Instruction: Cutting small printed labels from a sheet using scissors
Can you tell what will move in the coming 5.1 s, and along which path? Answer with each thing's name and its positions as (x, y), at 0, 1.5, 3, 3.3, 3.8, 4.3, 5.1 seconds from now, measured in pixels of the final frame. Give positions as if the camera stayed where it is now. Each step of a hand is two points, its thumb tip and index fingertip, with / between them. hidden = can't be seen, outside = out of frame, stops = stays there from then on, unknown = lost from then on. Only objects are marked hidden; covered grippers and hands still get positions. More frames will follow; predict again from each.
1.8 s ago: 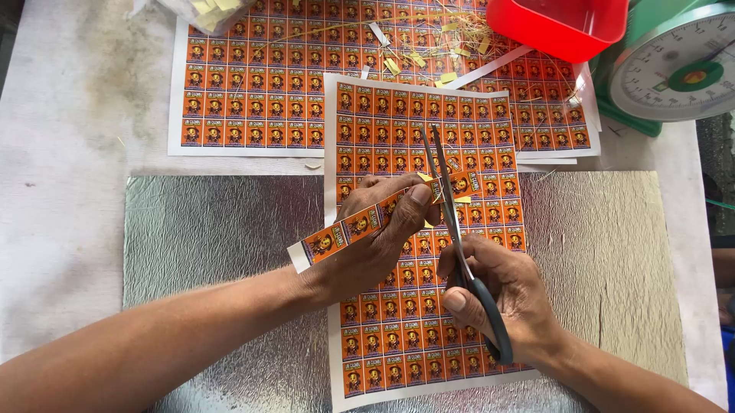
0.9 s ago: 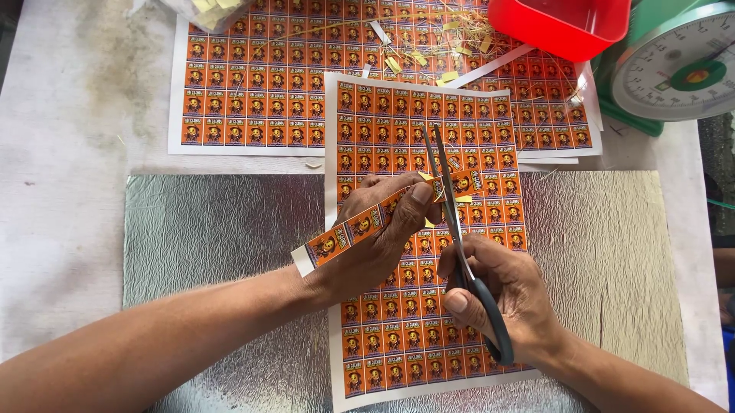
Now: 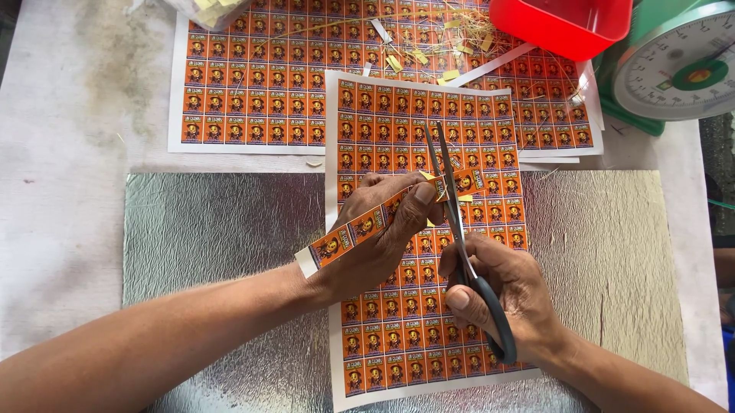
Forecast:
strip of orange printed labels: (386, 216) (391, 217) (372, 231) (366, 224) (370, 229) stops

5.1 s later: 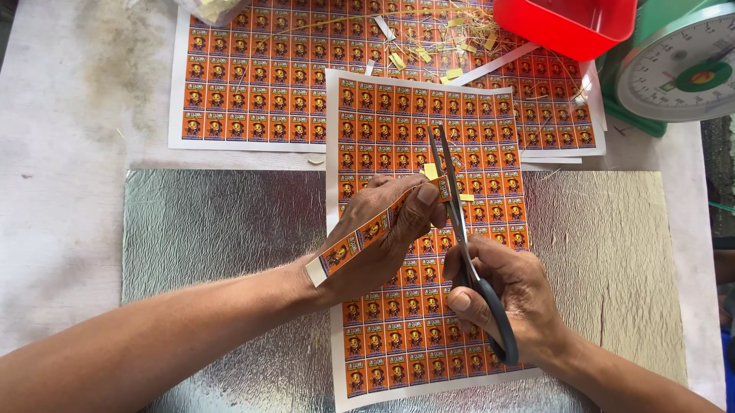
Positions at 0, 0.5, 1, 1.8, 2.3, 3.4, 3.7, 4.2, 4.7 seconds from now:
black-handled scissors: (465, 249) (464, 247) (464, 247) (483, 234) (500, 226) (464, 251) stops
strip of orange printed labels: (374, 229) (376, 230) (376, 230) (381, 230) (414, 242) (374, 180) (403, 202) stops
left hand: (430, 191)/(441, 229) (431, 189)/(439, 232) (429, 188)/(439, 232) (438, 205)/(430, 246) (458, 247)/(414, 273) (397, 159)/(389, 198) (428, 181)/(423, 228) (429, 186)/(415, 230) (433, 188)/(421, 235)
right hand: (450, 292)/(450, 285) (443, 290)/(450, 283) (442, 290)/(449, 283) (455, 277)/(459, 262) (474, 259)/(473, 261) (450, 298)/(448, 286) (451, 294)/(443, 282) stops

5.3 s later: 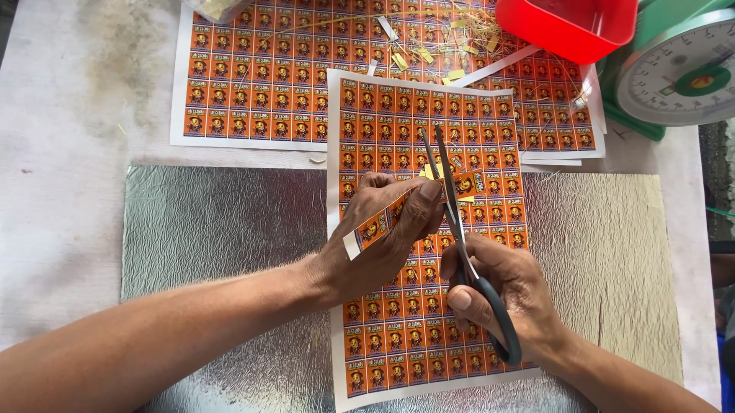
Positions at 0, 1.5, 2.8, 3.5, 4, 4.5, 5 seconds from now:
strip of orange printed labels: (410, 204) (411, 204) (413, 202) (412, 204) (394, 216) stops

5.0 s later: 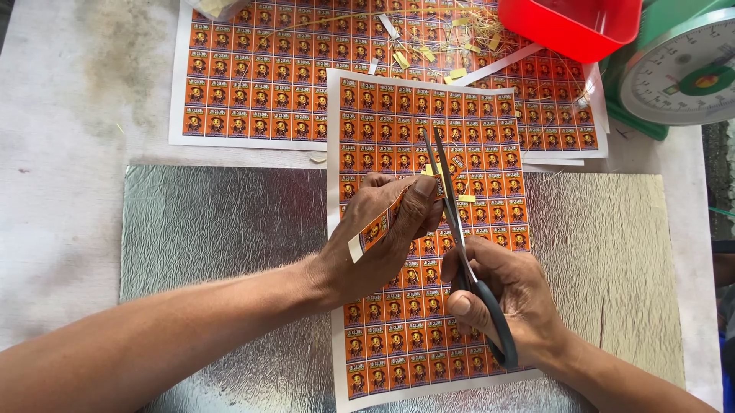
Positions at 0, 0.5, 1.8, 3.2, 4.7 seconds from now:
black-handled scissors: (462, 251) (463, 251) (474, 245) (474, 240) (463, 255)
strip of orange printed labels: (395, 211) (398, 213) (403, 199) (406, 197) (422, 197)
left hand: (431, 185)/(422, 231) (434, 191)/(429, 236) (416, 180)/(415, 201) (417, 177)/(401, 213) (431, 183)/(424, 219)

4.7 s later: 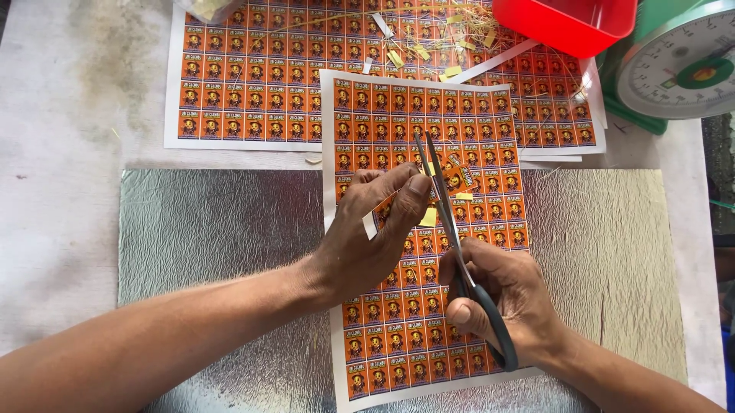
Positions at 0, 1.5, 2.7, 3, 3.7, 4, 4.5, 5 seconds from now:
strip of orange printed labels: (416, 196) (419, 199) (420, 198) (404, 202) (397, 199) (395, 196) (400, 200) (401, 201)
right hand: (449, 305)/(446, 290) (453, 300)/(445, 287) (437, 295)/(448, 290) (436, 295)/(449, 288) (445, 305)/(448, 292) (444, 306)/(444, 290) (444, 299)/(447, 290) (438, 293)/(451, 293)

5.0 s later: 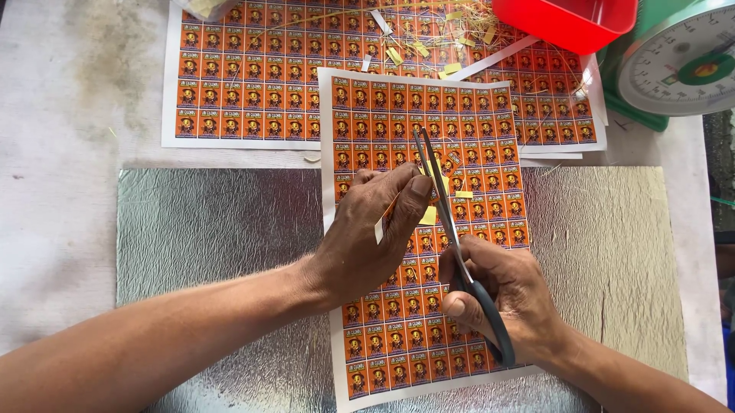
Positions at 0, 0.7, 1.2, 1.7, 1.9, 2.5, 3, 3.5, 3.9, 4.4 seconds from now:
black-handled scissors: (457, 250) (467, 244) (470, 242) (470, 242) (470, 241) (470, 239) (473, 244) (459, 254) (458, 254) (465, 251)
strip of orange printed labels: (400, 200) (413, 192) (419, 188) (420, 188) (421, 188) (420, 187) (424, 177) (434, 184) (437, 186) (440, 187)
left hand: (427, 187)/(416, 219) (414, 182)/(400, 213) (397, 173)/(384, 213) (397, 174)/(386, 215) (396, 173)/(388, 212) (397, 171)/(387, 211) (391, 165)/(383, 206) (404, 176)/(402, 211) (411, 178)/(418, 212) (412, 179)/(423, 211)
right hand: (438, 292)/(451, 291) (455, 293)/(452, 281) (455, 290)/(451, 277) (452, 287)/(455, 278) (451, 286)/(455, 278) (450, 283)/(455, 281) (464, 298)/(455, 278) (450, 307)/(447, 291) (449, 306)/(448, 290) (457, 305)/(447, 287)

